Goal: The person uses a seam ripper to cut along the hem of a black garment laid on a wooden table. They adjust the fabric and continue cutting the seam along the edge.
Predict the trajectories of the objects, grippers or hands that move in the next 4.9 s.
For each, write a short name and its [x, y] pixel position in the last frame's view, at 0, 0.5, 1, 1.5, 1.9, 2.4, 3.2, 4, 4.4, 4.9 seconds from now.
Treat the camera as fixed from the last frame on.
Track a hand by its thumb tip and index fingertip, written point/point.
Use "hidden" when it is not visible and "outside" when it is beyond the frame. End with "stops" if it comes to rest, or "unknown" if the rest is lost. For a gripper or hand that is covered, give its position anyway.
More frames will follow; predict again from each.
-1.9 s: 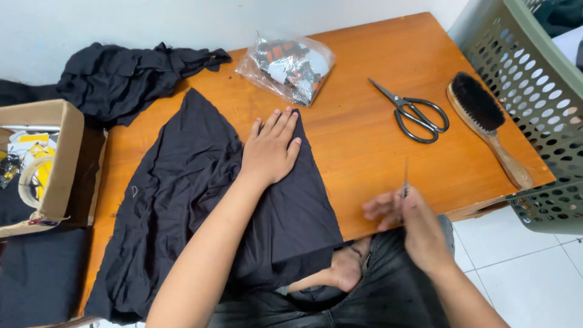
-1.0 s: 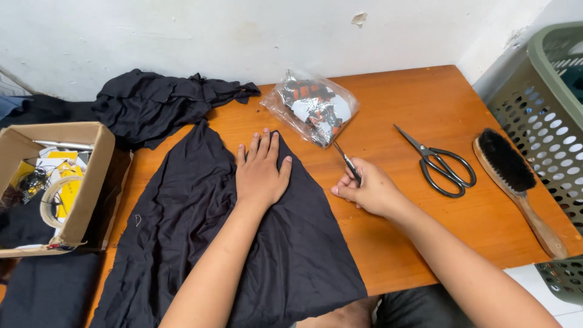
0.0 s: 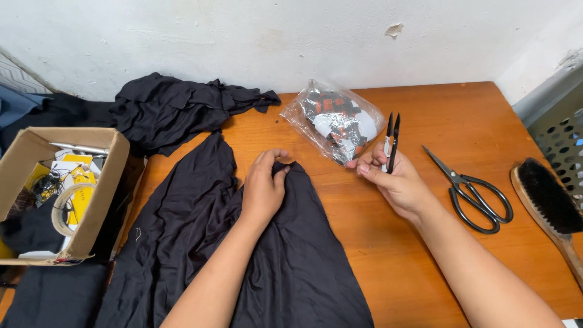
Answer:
black garment fabric: [244, 266] [255, 269] [257, 271] [259, 270] [262, 270] [262, 268] [262, 271] stops
small black thread snips (seam ripper): [391, 144] [391, 145] [372, 158] [363, 164] [359, 169] [369, 162] [415, 144] [422, 146] [355, 170] [417, 149]
left hand: [285, 169]/[286, 153] [310, 174]/[312, 176] [321, 182]/[317, 183] [328, 182]/[327, 192] [326, 179]/[329, 190] [312, 169]/[317, 185] [344, 205]/[325, 192] [335, 202]/[311, 187] [337, 210]/[314, 190] [343, 214]/[321, 193]
right hand: [360, 166]/[383, 162] [365, 161]/[382, 161] [342, 184]/[366, 177] [336, 190]/[360, 183] [331, 200]/[355, 188] [340, 189]/[366, 182] [373, 155]/[400, 160] [387, 150]/[406, 160] [334, 196]/[358, 191] [371, 151]/[401, 164]

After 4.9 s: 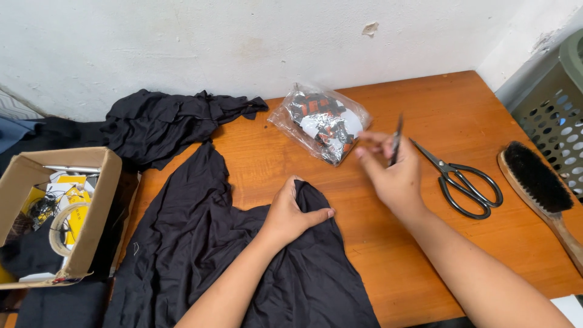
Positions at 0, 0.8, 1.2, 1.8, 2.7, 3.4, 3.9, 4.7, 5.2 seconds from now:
small black thread snips (seam ripper): [396, 142] [461, 120] [341, 167] [353, 162] [356, 165] [339, 167] [321, 188] stops
left hand: [332, 212]/[310, 193] [340, 222]/[325, 200] [326, 191]/[313, 184] [299, 171]/[305, 181] [326, 202]/[297, 190] [323, 200]/[292, 186] stops
right hand: [353, 148]/[383, 158] [416, 125]/[428, 130] [354, 164]/[338, 187] [333, 180]/[353, 176] [331, 185]/[353, 181] [348, 164]/[336, 184] [331, 177]/[339, 205] [334, 179]/[335, 205] [335, 180]/[333, 204]

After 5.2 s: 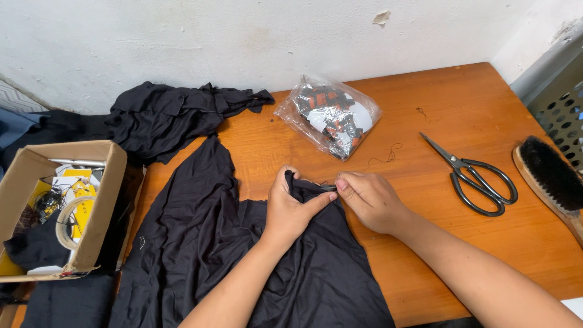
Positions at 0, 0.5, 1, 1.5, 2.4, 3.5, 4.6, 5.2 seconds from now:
small black thread snips (seam ripper): [331, 187] [330, 187] [331, 187] [333, 184] [329, 189] [330, 188] [354, 186] [360, 179]
left hand: [329, 197]/[295, 182] [329, 196]/[296, 182] [330, 198]/[300, 185] [330, 197]/[298, 186] [336, 201]/[305, 190] [334, 200]/[303, 188] [341, 211]/[311, 188] [331, 188]/[319, 189]
right hand: [344, 176]/[341, 200] [345, 175]/[339, 201] [345, 176]/[338, 201] [346, 173]/[336, 197] [333, 178]/[336, 193] [334, 181]/[337, 195] [330, 194]/[331, 191] [336, 189]/[335, 186]

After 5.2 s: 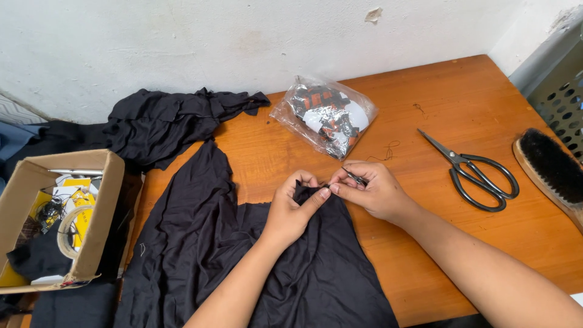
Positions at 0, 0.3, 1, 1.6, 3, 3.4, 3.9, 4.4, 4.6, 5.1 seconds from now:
small black thread snips (seam ripper): [355, 179] [356, 173] [353, 180] [357, 176] [335, 184] [332, 189] [330, 191] [331, 189] [342, 185] [340, 188]
left hand: [326, 189]/[315, 190] [309, 177]/[318, 179] [338, 201]/[326, 186] [310, 181]/[305, 182] [330, 197]/[292, 203] stops
right hand: [332, 189]/[331, 186] [334, 185]/[334, 183] [334, 191]/[331, 187] [334, 184]/[333, 181] [338, 175]/[331, 191] [329, 180]/[339, 202] [328, 183]/[345, 207] [330, 177]/[336, 200] [334, 179]/[327, 179] [330, 189]/[330, 191]

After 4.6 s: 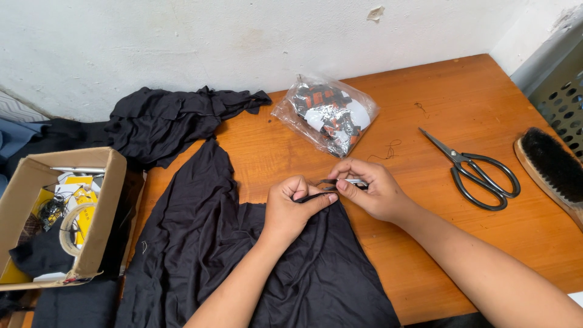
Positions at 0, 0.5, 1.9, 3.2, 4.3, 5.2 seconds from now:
right hand: [336, 177]/[329, 177] [332, 187]/[332, 189] [329, 191]/[332, 194] [331, 186]/[339, 195] [330, 187]/[337, 198] [329, 191]/[333, 196]

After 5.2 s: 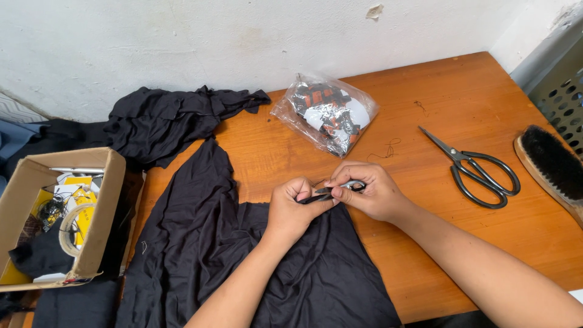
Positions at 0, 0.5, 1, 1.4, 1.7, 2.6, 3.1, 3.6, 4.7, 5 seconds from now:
black garment fabric: [270, 275] [270, 276] [271, 275] [271, 276] [271, 276] [249, 264] [254, 262] [266, 255] [228, 255] [257, 225]
small black thread snips (seam ripper): [339, 189] [339, 189] [339, 189] [340, 189] [340, 189] [338, 194] [352, 169] [362, 157] [320, 230] [370, 157]
left hand: [335, 201]/[300, 204] [336, 201]/[301, 205] [338, 202]/[302, 205] [337, 201]/[302, 204] [334, 200]/[301, 204] [252, 152]/[223, 174] [239, 155]/[231, 142] [207, 149]/[215, 151] [78, 115]/[86, 119] [85, 120]/[93, 126]
right hand: [329, 190]/[333, 195] [329, 189]/[335, 199] [330, 188]/[336, 195] [328, 190]/[335, 198] [328, 189]/[335, 199] [324, 226]/[335, 204] [343, 197]/[352, 178] [343, 170]/[355, 161] [316, 246]/[330, 233] [363, 171]/[381, 167]

